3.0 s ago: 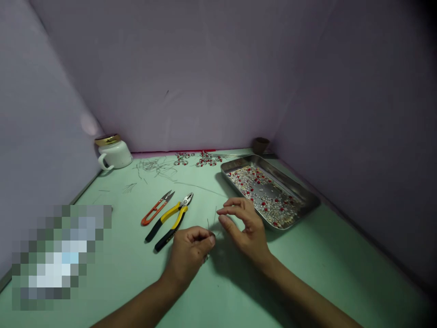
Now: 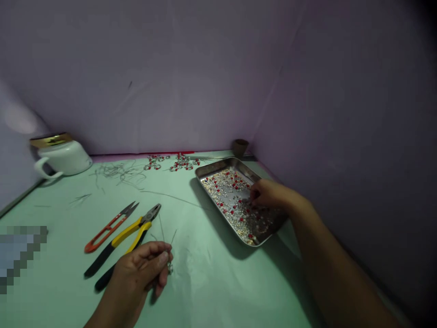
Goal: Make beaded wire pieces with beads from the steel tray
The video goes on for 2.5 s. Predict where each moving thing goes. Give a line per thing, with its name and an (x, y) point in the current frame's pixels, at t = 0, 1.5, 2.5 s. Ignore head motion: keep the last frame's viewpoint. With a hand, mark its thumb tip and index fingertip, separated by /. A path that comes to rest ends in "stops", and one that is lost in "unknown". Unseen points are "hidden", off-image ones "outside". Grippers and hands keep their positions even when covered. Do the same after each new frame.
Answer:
beaded wire piece: (169, 261) (169, 264) (168, 292)
left hand: (175, 252)/(171, 252) (173, 255)/(173, 256) (175, 276)/(176, 279)
right hand: (256, 202)/(253, 200) (243, 196)/(240, 197) (174, 226)/(175, 220)

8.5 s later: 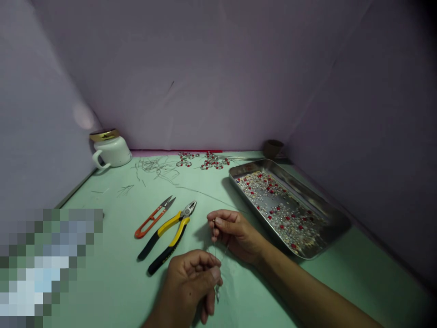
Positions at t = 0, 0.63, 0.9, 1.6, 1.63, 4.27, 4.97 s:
beaded wire piece: (217, 285) (214, 287) hidden hidden hidden (204, 255) (208, 259)
left hand: (220, 267)/(219, 272) (220, 270)/(219, 271) (217, 272)/(219, 263) (218, 268)/(217, 262) (218, 268)/(218, 262) (207, 250)/(207, 252) (216, 256)/(210, 264)
right hand: (214, 222)/(209, 218) (214, 227)/(207, 217) (214, 228)/(210, 221) (214, 225)/(211, 221) (214, 225)/(211, 221) (245, 253)/(233, 253) (212, 267)/(206, 251)

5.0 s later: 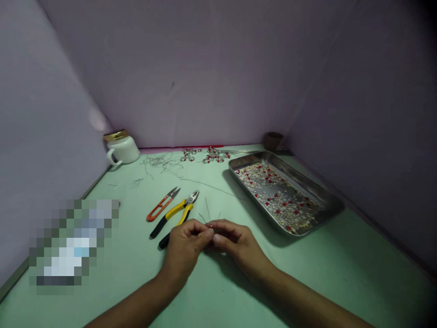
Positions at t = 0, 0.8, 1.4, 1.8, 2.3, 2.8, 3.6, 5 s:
beaded wire piece: (210, 233) (212, 235) (206, 238) (211, 238) (210, 235) (210, 236) (213, 234) (209, 248)
left hand: (217, 231)/(212, 238) (208, 225)/(207, 226) (208, 222)/(208, 231) (212, 223)/(209, 236) (215, 228)/(213, 237) (210, 222)/(209, 233) (206, 224)/(209, 230) (206, 232)/(208, 239)
right hand: (213, 238)/(209, 228) (212, 238)/(209, 235) (210, 240)/(202, 238) (210, 241)/(206, 236) (209, 239)/(204, 238) (209, 241)/(208, 242) (210, 232)/(211, 238) (203, 249)/(210, 257)

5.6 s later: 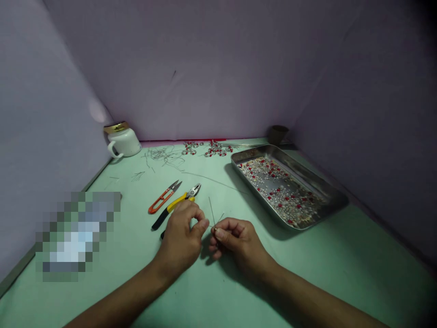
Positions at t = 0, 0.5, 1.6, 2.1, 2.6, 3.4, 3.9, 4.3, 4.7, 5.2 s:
beaded wire piece: (215, 231) (214, 247) (218, 232) (215, 233) (210, 260) (218, 225) (214, 229) (212, 229) (214, 230) (214, 235)
left hand: (203, 219)/(202, 230) (215, 230)/(218, 231) (214, 238)/(209, 240) (213, 230)/(210, 235) (222, 241)/(219, 245) (218, 220)/(218, 223) (216, 222)/(214, 232) (215, 221)/(212, 227) (215, 228)/(215, 231) (210, 232)/(213, 237)
right hand: (214, 231)/(214, 236) (214, 251)/(213, 254) (217, 231)/(219, 237) (214, 234)/(217, 240) (207, 259)/(211, 264) (218, 222)/(219, 223) (214, 225)/(215, 228) (212, 229)/(212, 228) (213, 226)/(217, 227) (215, 233)/(216, 234)

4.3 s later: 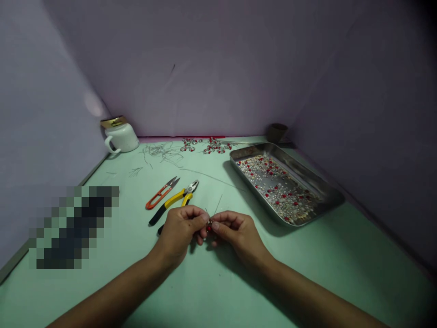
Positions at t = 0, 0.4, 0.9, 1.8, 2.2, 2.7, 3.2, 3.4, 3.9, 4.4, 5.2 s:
beaded wire piece: (209, 225) (211, 226) (211, 231) (211, 237) (208, 227) (210, 228) (209, 228) (209, 228) (210, 232) (209, 233) (207, 239)
left hand: (212, 217)/(208, 223) (212, 223)/(212, 227) (207, 228)/(210, 233) (214, 229)/(213, 232) (210, 217)/(207, 221) (212, 221)/(209, 223) (214, 220)/(211, 221) (213, 220)/(212, 224) (216, 221)/(215, 228) (213, 230)/(215, 241) (215, 223)/(213, 231)
right hand: (209, 224)/(209, 224) (210, 222)/(214, 223) (212, 228)/(213, 230) (212, 221)/(209, 222) (207, 230)/(205, 228) (208, 225)/(211, 223) (209, 223)/(209, 225) (210, 221)/(212, 221) (213, 218)/(217, 222) (216, 226)/(213, 222) (237, 205)/(233, 199)

